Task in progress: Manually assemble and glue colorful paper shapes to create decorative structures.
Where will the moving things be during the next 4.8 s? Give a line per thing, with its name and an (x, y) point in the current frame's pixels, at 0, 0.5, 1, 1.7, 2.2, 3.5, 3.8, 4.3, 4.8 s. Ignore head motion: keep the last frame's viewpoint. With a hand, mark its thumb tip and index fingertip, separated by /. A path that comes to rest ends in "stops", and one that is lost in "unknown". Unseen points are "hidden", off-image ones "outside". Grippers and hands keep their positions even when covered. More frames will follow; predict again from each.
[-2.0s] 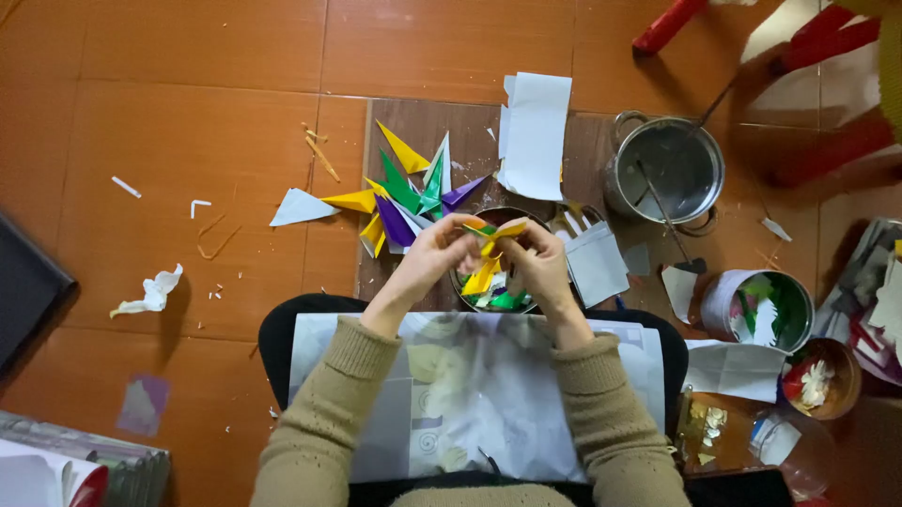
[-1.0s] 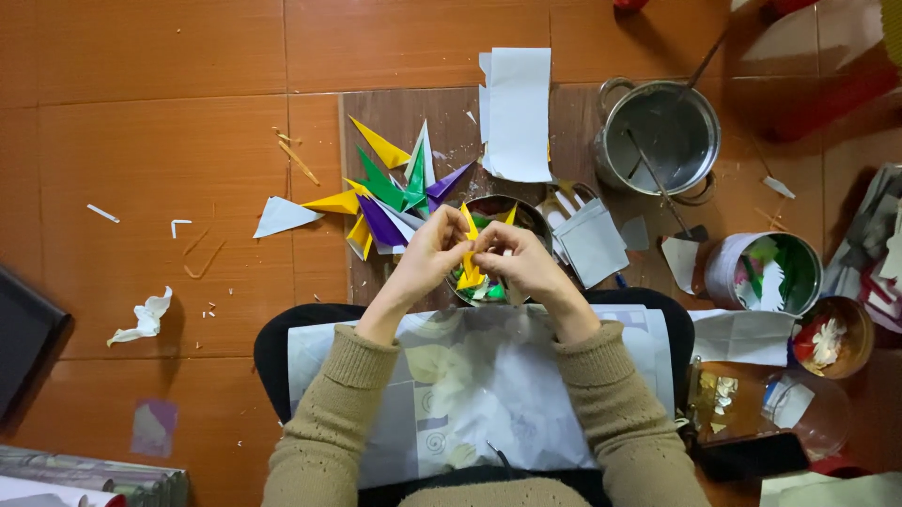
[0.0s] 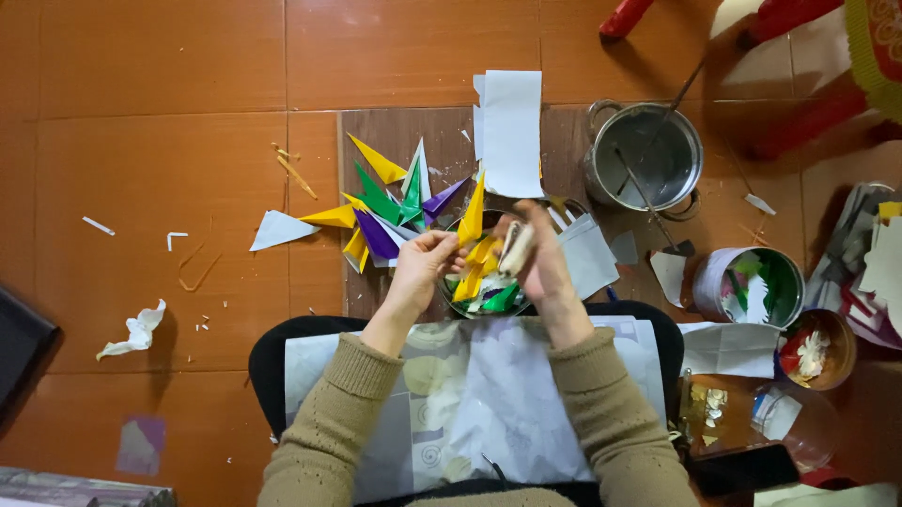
small cream stapler: (516, 249) (481, 261) (487, 251) (532, 225) (510, 248) hidden hidden hidden (487, 246)
yellow folded paper piece: (472, 218) (487, 238) (490, 235) (489, 295) stops
purple folded paper piece: (376, 237) (376, 237) (376, 237) (389, 245) (429, 225) (468, 241) (483, 225) stops
left hand: (455, 237)/(457, 237) (453, 244)/(462, 238) (456, 247)/(463, 239) (375, 240)/(376, 242) (419, 233)/(416, 214) (468, 246)/(468, 220) (466, 236)/(466, 196) (465, 233)/(465, 238) (459, 230)/(465, 229)
right hand: (527, 208)/(518, 205) (466, 264)/(471, 246) (477, 251)/(487, 261) (537, 202)/(525, 197) (485, 250)/(485, 236) (473, 262)/(474, 250) (476, 254)/(475, 241) (491, 234)/(495, 218) (481, 244)/(485, 239)

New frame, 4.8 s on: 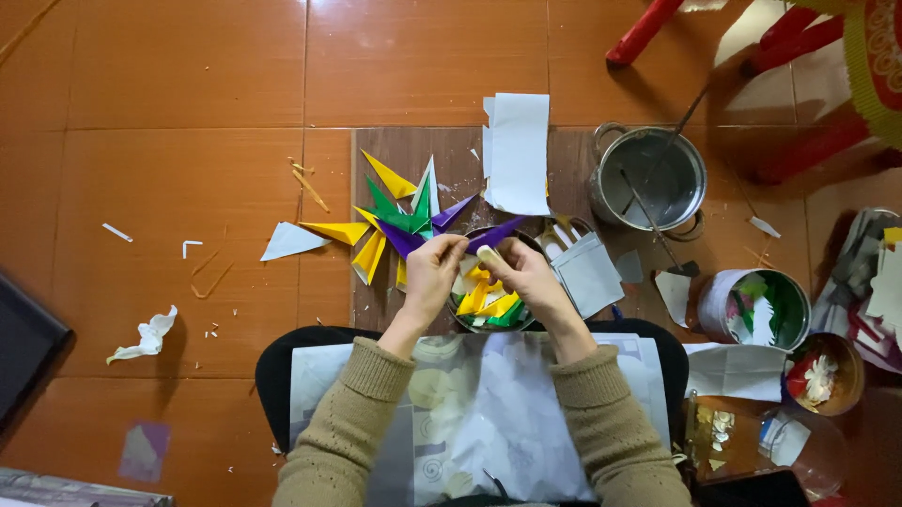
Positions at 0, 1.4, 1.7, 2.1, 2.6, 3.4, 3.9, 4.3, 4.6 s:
small cream stapler: (492, 259) (525, 255) (509, 295) (517, 284) (514, 300) hidden hidden (512, 254) (499, 262)
purple folded paper piece: (493, 235) (488, 297) stops
purple folded paper piece: (402, 239) (415, 250) (474, 247) (491, 239) (481, 258) (485, 245) (502, 227) (485, 219) (509, 237)
left hand: (465, 243)/(471, 242) (403, 233)/(404, 233) (464, 254)/(464, 238) (472, 243)/(472, 237) (476, 251)/(472, 232) (472, 257)/(481, 232) (477, 253)/(478, 255) (463, 241)/(463, 239) (472, 249)/(480, 240)
right hand: (486, 258)/(490, 252) (506, 239)/(514, 236) (483, 261)/(484, 233) (517, 242)/(515, 236) (485, 263)/(492, 255) (479, 275)/(474, 270) (486, 258)/(497, 239) (526, 229)/(509, 217) (480, 269)/(491, 257)

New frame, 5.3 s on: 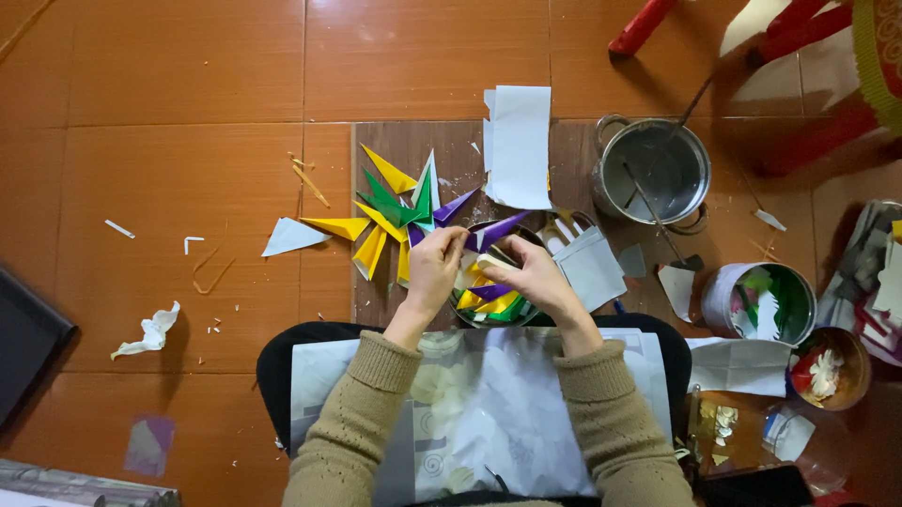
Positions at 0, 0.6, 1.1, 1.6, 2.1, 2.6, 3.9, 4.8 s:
small cream stapler: (492, 265) (501, 255) (531, 235) (534, 237) (513, 279) (511, 289) hidden (500, 256)
purple folded paper piece: (495, 232) (515, 232) (480, 273) (482, 290) stops
green folded paper piece: (399, 214) (399, 214) (399, 214) (401, 221) (458, 234) (483, 248) (484, 241) (471, 218)
left hand: (462, 237)/(469, 234) (476, 252)/(490, 233) (468, 284)/(472, 277) (388, 215)/(390, 210) (454, 251)/(451, 236) (467, 257)/(466, 246) (470, 249)/(474, 227) (450, 236)/(453, 234)
right hand: (474, 276)/(483, 255) (485, 260)/(495, 251) (517, 231)/(526, 235) (518, 229)/(523, 218) (486, 260)/(479, 235) (497, 244)/(498, 239) (478, 273)/(475, 262) (509, 228)/(497, 218)

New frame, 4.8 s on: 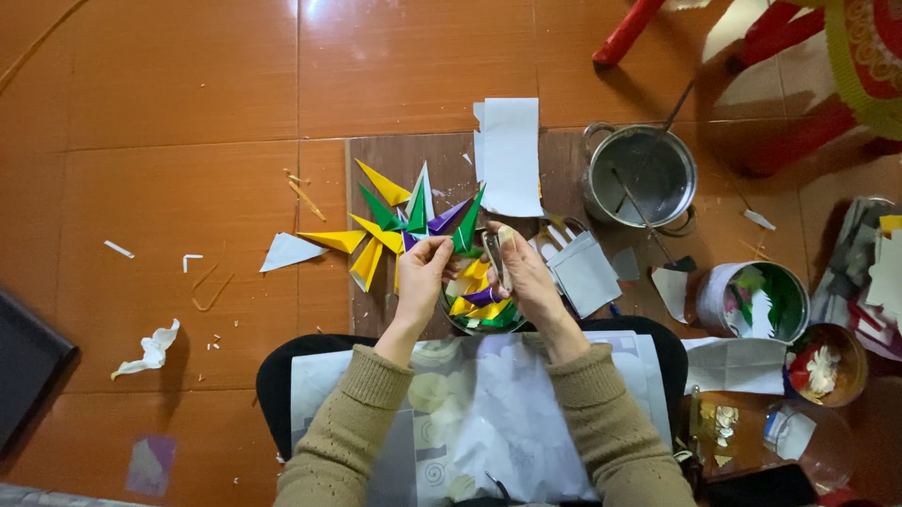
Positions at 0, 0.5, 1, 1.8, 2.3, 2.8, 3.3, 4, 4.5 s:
small cream stapler: (498, 262) (483, 263) (498, 252) (531, 240) (521, 267) (509, 296) (507, 290) hidden hidden
green folded paper piece: (468, 225) (493, 242) (483, 241) (480, 316) stops
green folded paper piece: (382, 213) (382, 213) (382, 213) (378, 194) (466, 241) (478, 255) (483, 246) (474, 262) (495, 229)
left hand: (448, 244)/(452, 242) (465, 253)/(471, 247) (455, 252)/(460, 248) (382, 210)/(369, 196) (447, 249)/(468, 246) (472, 261)/(466, 226) (465, 253)/(462, 247) (469, 267)/(470, 245) (473, 263)/(475, 255)
right hand: (506, 234)/(494, 225) (465, 265)/(477, 266) (494, 255)/(499, 244) (535, 220)/(526, 213) (480, 261)/(467, 228) (486, 258)/(488, 256) (500, 248)/(502, 242) (471, 278)/(475, 271) (483, 257)/(493, 237)

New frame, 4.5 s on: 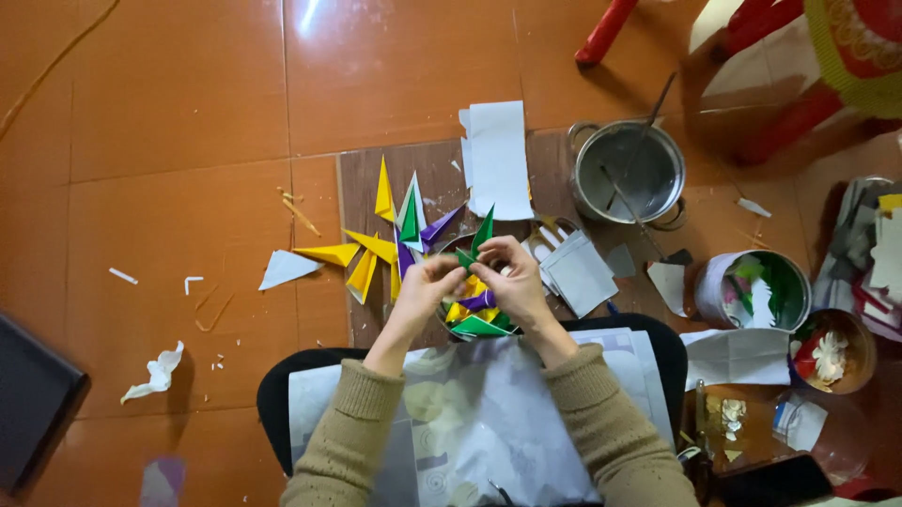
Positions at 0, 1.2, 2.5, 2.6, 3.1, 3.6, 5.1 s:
small cream stapler: hidden (471, 268) (499, 263) (500, 267) (499, 283) (498, 300) hidden
green folded paper piece: (479, 238) (487, 249) (503, 317) (503, 317) hidden hidden hidden
green folded paper piece: (410, 221) (410, 221) (414, 218) (407, 213) (454, 253) (460, 257) (471, 242)
left hand: (460, 273)/(463, 265) (453, 267)/(463, 251) (408, 233)/(400, 228) (403, 225)/(399, 220) (454, 264)/(456, 237) (445, 258)/(448, 257) (455, 261)/(460, 258)
right hand: (469, 267)/(477, 246) (458, 273)/(471, 277) (475, 268)/(487, 256) (473, 272)/(484, 265) (464, 263)/(462, 254) (489, 254)/(485, 253) (460, 271)/(466, 239)

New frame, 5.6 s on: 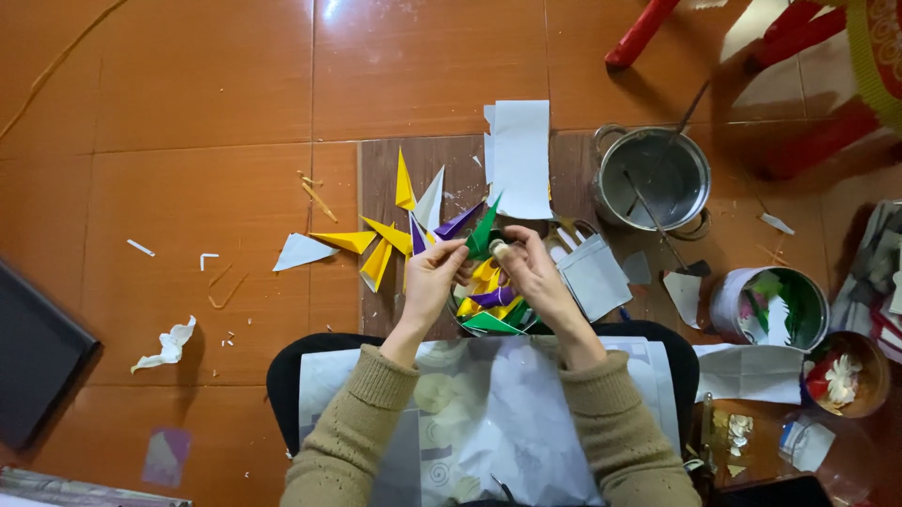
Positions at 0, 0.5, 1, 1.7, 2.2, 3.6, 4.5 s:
small cream stapler: (500, 251) (495, 266) (546, 231) (519, 255) hidden hidden (514, 253)
green folded paper piece: (482, 231) (508, 245) (495, 285) (488, 279) hidden hidden hidden
white folded paper piece: (430, 201) (430, 201) (430, 201) (454, 199) (483, 250) (484, 242) (476, 224)
left hand: (463, 250)/(466, 242) (482, 271)/(490, 242) (476, 294)/(481, 271) (451, 204)/(448, 194) (482, 268)/(475, 233) (471, 263)/(478, 229) (459, 245)/(462, 243)
right hand: (502, 250)/(505, 229) (477, 268)/(488, 264) (532, 229)/(543, 219) (506, 265)/(498, 234) (491, 260)/(489, 259) (478, 286)/(472, 277) (530, 227)/(504, 222)

